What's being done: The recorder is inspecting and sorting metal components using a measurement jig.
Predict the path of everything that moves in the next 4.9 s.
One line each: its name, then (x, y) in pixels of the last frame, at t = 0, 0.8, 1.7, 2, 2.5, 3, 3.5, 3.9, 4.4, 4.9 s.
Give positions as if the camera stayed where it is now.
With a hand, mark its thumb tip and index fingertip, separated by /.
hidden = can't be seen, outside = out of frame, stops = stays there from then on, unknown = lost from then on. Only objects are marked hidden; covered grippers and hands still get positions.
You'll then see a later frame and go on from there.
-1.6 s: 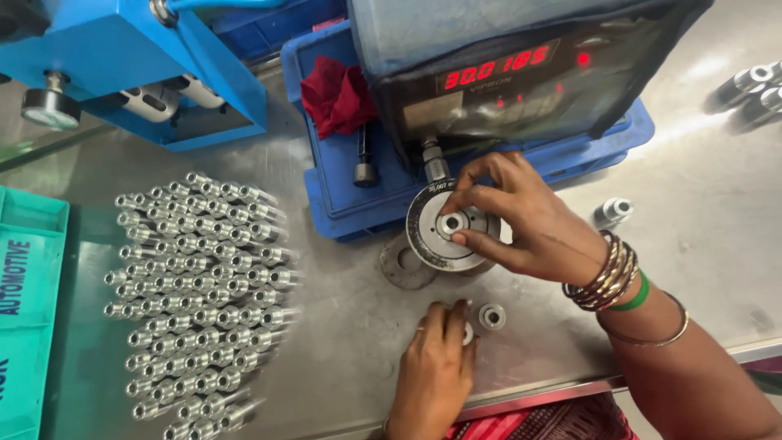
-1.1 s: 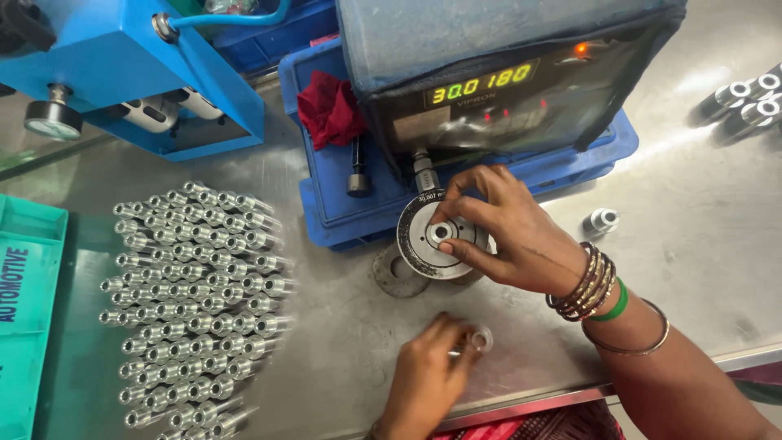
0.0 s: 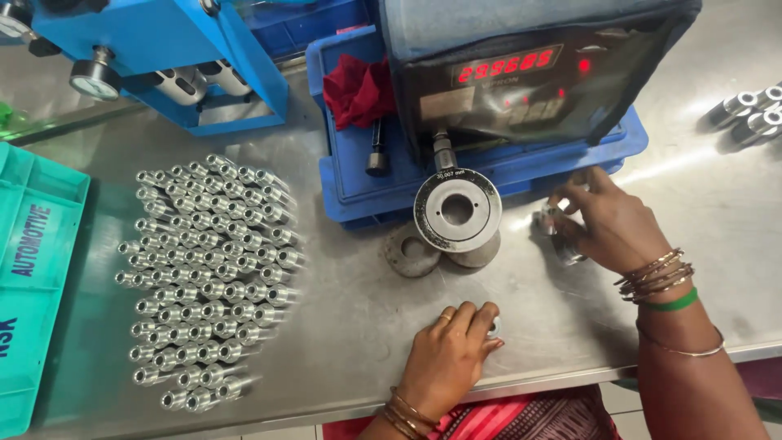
cylindrical steel component: (546, 221) (545, 226) (545, 226) (545, 226) (545, 226) (545, 226) (564, 230) hidden hidden hidden
cylindrical steel component: (494, 326) (466, 214) (464, 211) (464, 206) (461, 205) (543, 261) (557, 250) (722, 201) hidden hidden
cylindrical steel component: hidden hidden hidden (402, 318) (413, 256) (469, 212) (469, 218) (469, 218) (462, 212) (469, 211)
left hand: (501, 343)/(493, 307) (461, 226)/(475, 184) (450, 338)/(436, 312) (411, 330)/(405, 307) (439, 270)/(410, 238) (480, 224)/(478, 191) (414, 286)/(401, 250) (229, 363)/(182, 358) (222, 360)/(184, 361) (311, 354)/(255, 345)
right hand: (553, 219)/(557, 198) (544, 205)/(548, 193) (533, 203)/(536, 184) (465, 224)/(459, 191) (457, 220)/(470, 192) (542, 272)/(547, 240) (561, 261)/(562, 233) (667, 192)/(688, 171) (465, 237)/(455, 198) (473, 221)/(466, 197)

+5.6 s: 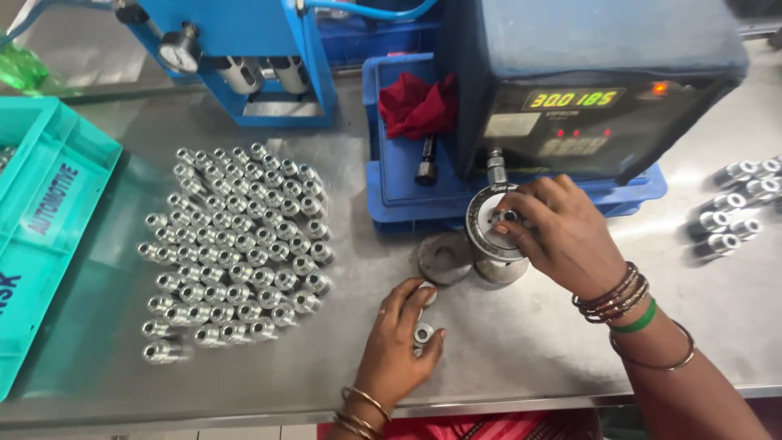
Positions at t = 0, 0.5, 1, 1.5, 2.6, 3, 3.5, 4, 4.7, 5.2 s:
cylindrical steel component: (507, 218) (508, 222) (589, 295) (559, 306) stops
cylindrical steel component: (425, 293) (425, 302) (425, 302) hidden (503, 229) (506, 229) (506, 230) (518, 230) (576, 302) (576, 302)
cylindrical steel component: (423, 334) (414, 320) (398, 332) hidden (415, 347) (415, 350) (415, 347) (414, 348) (437, 348) (435, 351)
cylindrical steel component: hidden hidden hidden hidden (399, 331) (398, 332) (394, 331) (394, 330) (416, 335) (411, 332)
left hand: (446, 346)/(436, 295) (435, 352)/(428, 321) (410, 332)/(415, 328) (405, 326)/(404, 322) (409, 344)/(411, 333) (408, 346)/(410, 335) (424, 357)/(408, 331) (425, 358)/(409, 332) (426, 347)/(426, 332) (420, 352)/(422, 341)
right hand: (502, 229)/(506, 205) (500, 235)/(506, 211) (590, 301)/(594, 277) (437, 332)/(427, 312) (511, 256)/(492, 215) (506, 246)/(505, 218) (501, 246)/(510, 220) (527, 252)/(542, 219) (457, 348)/(444, 327) (440, 358)/(431, 329)

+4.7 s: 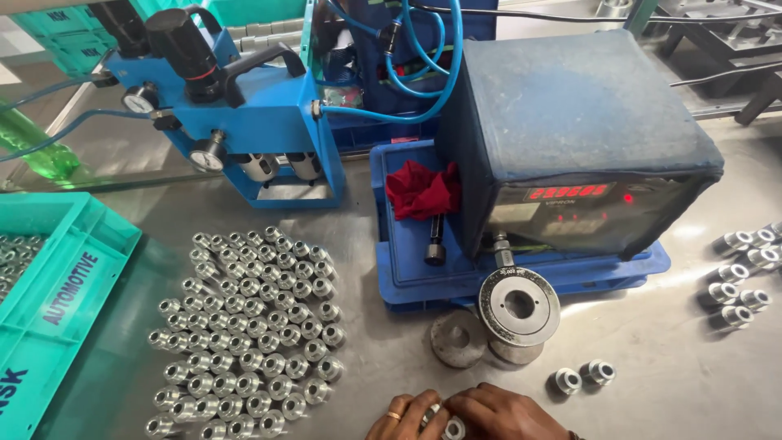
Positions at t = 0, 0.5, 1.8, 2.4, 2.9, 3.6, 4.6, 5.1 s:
cylindrical steel component: (453, 429) (451, 433) (517, 304) (515, 300) (520, 301) (548, 398) hidden hidden
cylindrical steel component: (430, 414) (424, 410) (431, 409) (445, 394) (484, 339) (532, 311) (515, 310) (515, 307)
cylindrical steel component: hidden hidden (424, 437) hidden hidden hidden (414, 420) (425, 418)
left hand: (442, 428)/(441, 411) (435, 434)/(436, 421) (435, 431)/(430, 393) (458, 404)/(438, 376) (499, 352)/(477, 318) (531, 328)/(532, 290) (422, 416)/(412, 399) (429, 415)/(422, 406)
right hand: (474, 428)/(460, 404) outside/(446, 408) (524, 328)/(515, 282) (512, 314)/(520, 290) (514, 313)/(526, 289) (551, 417)/(545, 383) (522, 331)/(512, 298) (508, 323)/(513, 298)

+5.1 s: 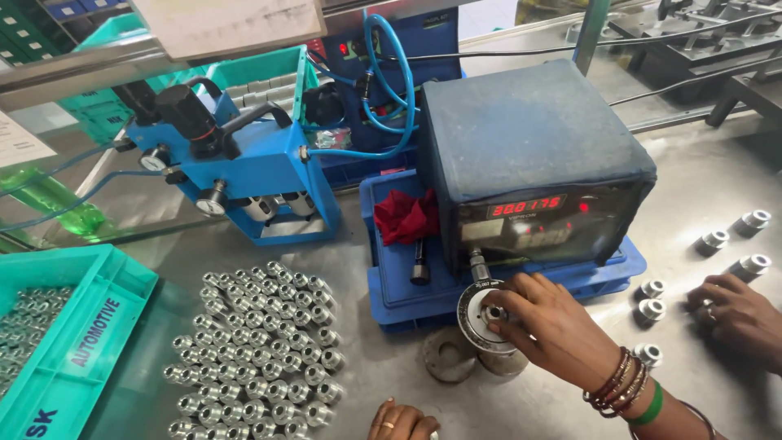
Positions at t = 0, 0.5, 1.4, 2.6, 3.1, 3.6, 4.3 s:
cylindrical steel component: (494, 313) (490, 313) (601, 361) (648, 360) stops
cylindrical steel component: (433, 435) (443, 382) (503, 325) (495, 327) (493, 320) (494, 319) (550, 338)
cylindrical steel component: hidden hidden hidden hidden outside (415, 436) (487, 328)
left hand: (436, 432)/(429, 423) (465, 395)/(443, 363) (512, 338)/(508, 305) (482, 390)/(462, 340) outside/(407, 427) outside/(418, 419) (506, 341)/(474, 307)
right hand: (491, 329)/(493, 305) (487, 329)/(488, 305) (594, 367)/(603, 343) (542, 346)/(537, 314) (495, 336)/(493, 311) (490, 331)/(497, 307) (555, 347)/(563, 318)

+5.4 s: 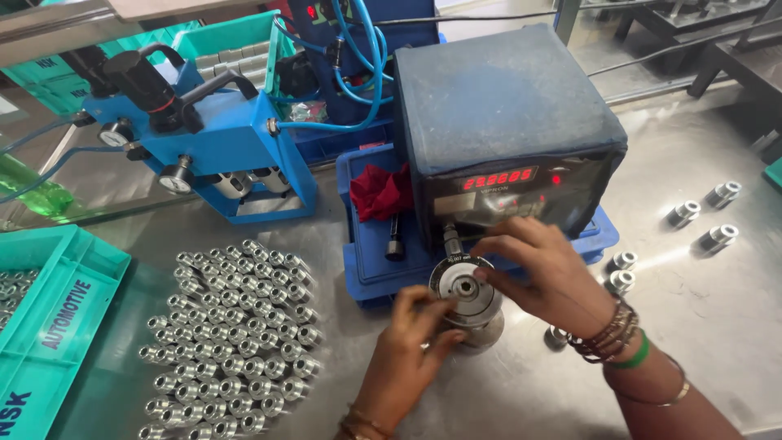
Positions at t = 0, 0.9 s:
left hand: (459, 336)/(455, 297) (386, 312)/(378, 296)
right hand: (481, 281)/(481, 252) (468, 296)/(466, 276)

